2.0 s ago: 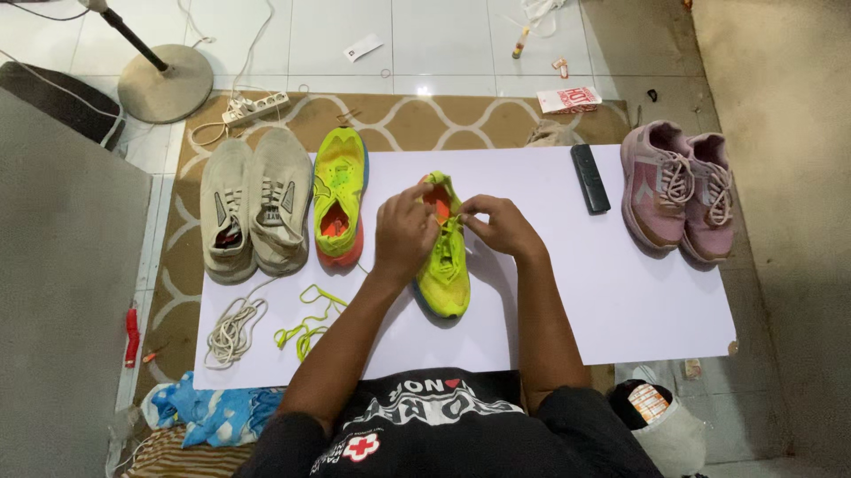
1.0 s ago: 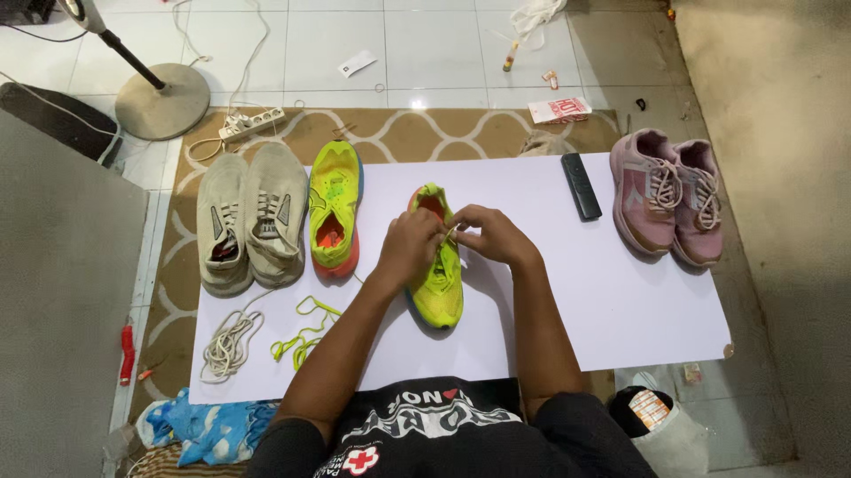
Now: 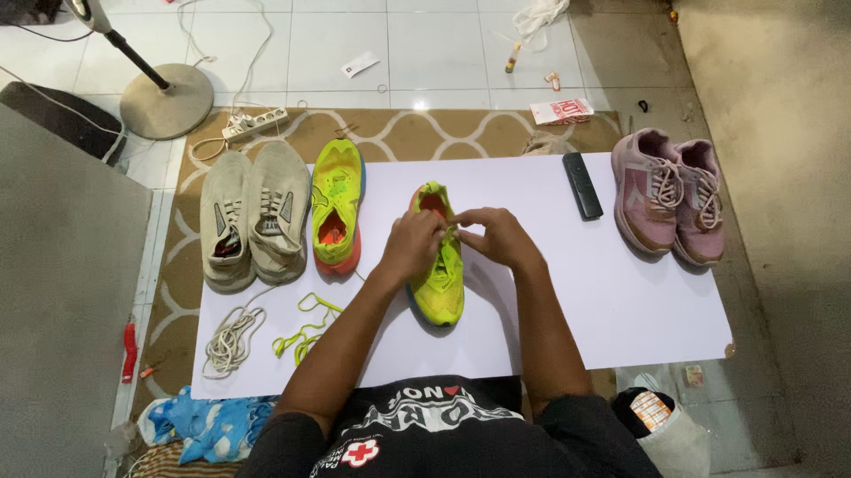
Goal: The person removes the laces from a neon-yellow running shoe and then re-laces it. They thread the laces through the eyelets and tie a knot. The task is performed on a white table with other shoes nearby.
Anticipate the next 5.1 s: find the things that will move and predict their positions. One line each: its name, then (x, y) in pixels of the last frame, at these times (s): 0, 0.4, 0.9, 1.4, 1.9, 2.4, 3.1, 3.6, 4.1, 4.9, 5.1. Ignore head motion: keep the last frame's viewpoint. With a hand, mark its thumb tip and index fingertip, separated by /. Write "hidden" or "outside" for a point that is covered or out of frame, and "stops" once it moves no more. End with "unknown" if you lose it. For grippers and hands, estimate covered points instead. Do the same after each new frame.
left hand: (442, 232)/(440, 230) (442, 232)/(442, 227) (445, 232)/(440, 228) (442, 230)/(438, 227) (443, 230)/(443, 227) (438, 224)/(442, 215) (412, 247)/(415, 230) (427, 236)/(430, 226) stops
right hand: (458, 238)/(454, 221) (451, 236)/(453, 231) (453, 231)/(454, 229) (452, 232)/(453, 231) (446, 239)/(454, 228) (457, 235)/(457, 227) (454, 229)/(449, 218) (451, 235)/(453, 221) (459, 223)/(452, 199) (438, 231)/(433, 224) (439, 234)/(436, 228)

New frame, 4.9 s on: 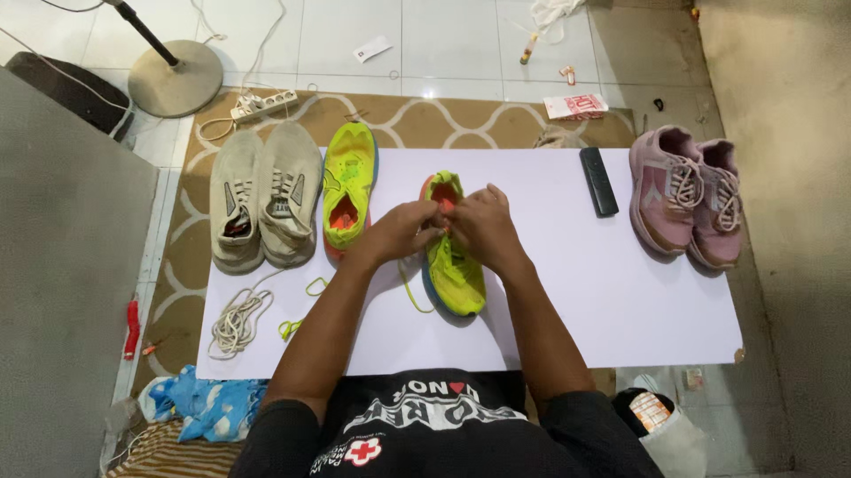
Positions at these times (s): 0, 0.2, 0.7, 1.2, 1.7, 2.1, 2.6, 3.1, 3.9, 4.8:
neon-yellow shoelace: (449, 234) (448, 234) (453, 232) (449, 234) (452, 230) (446, 229) (445, 228) (446, 228) (460, 230) (468, 232)
right hand: (449, 225)/(445, 218) (450, 228)/(448, 222) (490, 198)/(492, 194) (453, 232)/(448, 222) (475, 205)/(475, 192) (452, 228)/(449, 220) (452, 227)/(445, 213) (455, 221)/(460, 216) (484, 196)/(481, 180) (507, 247)/(527, 222)

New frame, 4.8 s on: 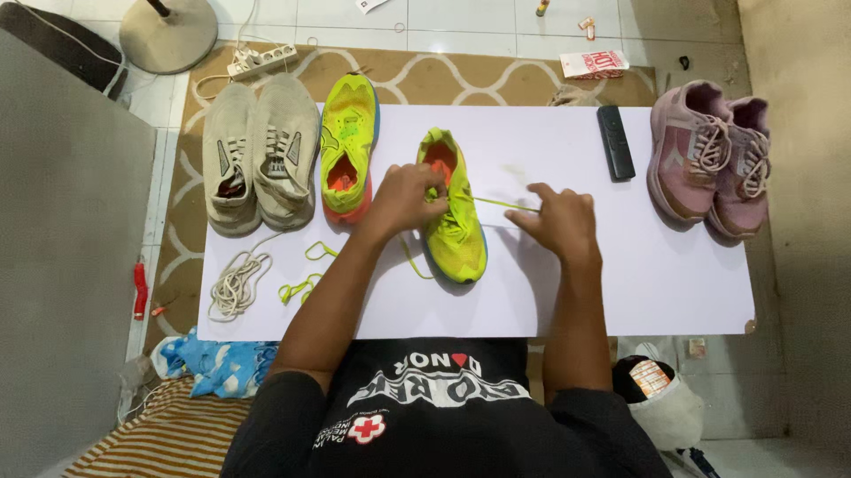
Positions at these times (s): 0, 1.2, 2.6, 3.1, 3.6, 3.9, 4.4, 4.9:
neon-yellow shoelace: (468, 200) (451, 203) (460, 200) (458, 198) (441, 204) (456, 204) (461, 201) (443, 205)
left hand: (442, 201)/(437, 196) (437, 182)/(422, 180) (462, 201)/(461, 185) (453, 197)/(452, 184) (404, 213)/(400, 205) (446, 193)/(445, 173) (460, 198)/(459, 187) (417, 212)/(416, 204)
right hand: (508, 216)/(530, 191) (469, 194)/(472, 195) (466, 203)/(468, 200) (467, 201)/(469, 199) stops

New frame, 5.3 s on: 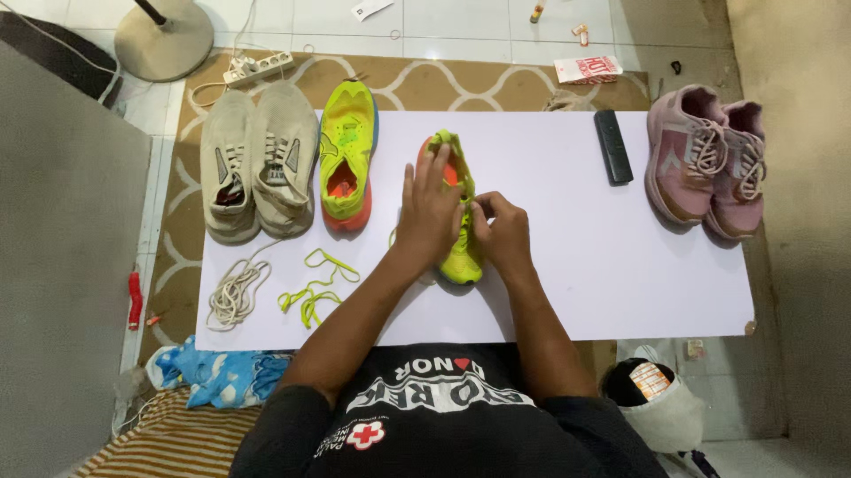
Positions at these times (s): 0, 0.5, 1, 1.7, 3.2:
neon-yellow shoelace: (463, 212) (458, 204) (452, 204) (445, 200) (437, 204)
left hand: (460, 209)/(459, 187) (449, 206)/(443, 199) (430, 204)/(430, 170) (437, 183)/(445, 171) (441, 171)/(438, 143)
right hand: (474, 203)/(475, 201) (475, 200)/(478, 204) (473, 201)/(465, 180) (457, 202)/(451, 189) (454, 201)/(454, 194)

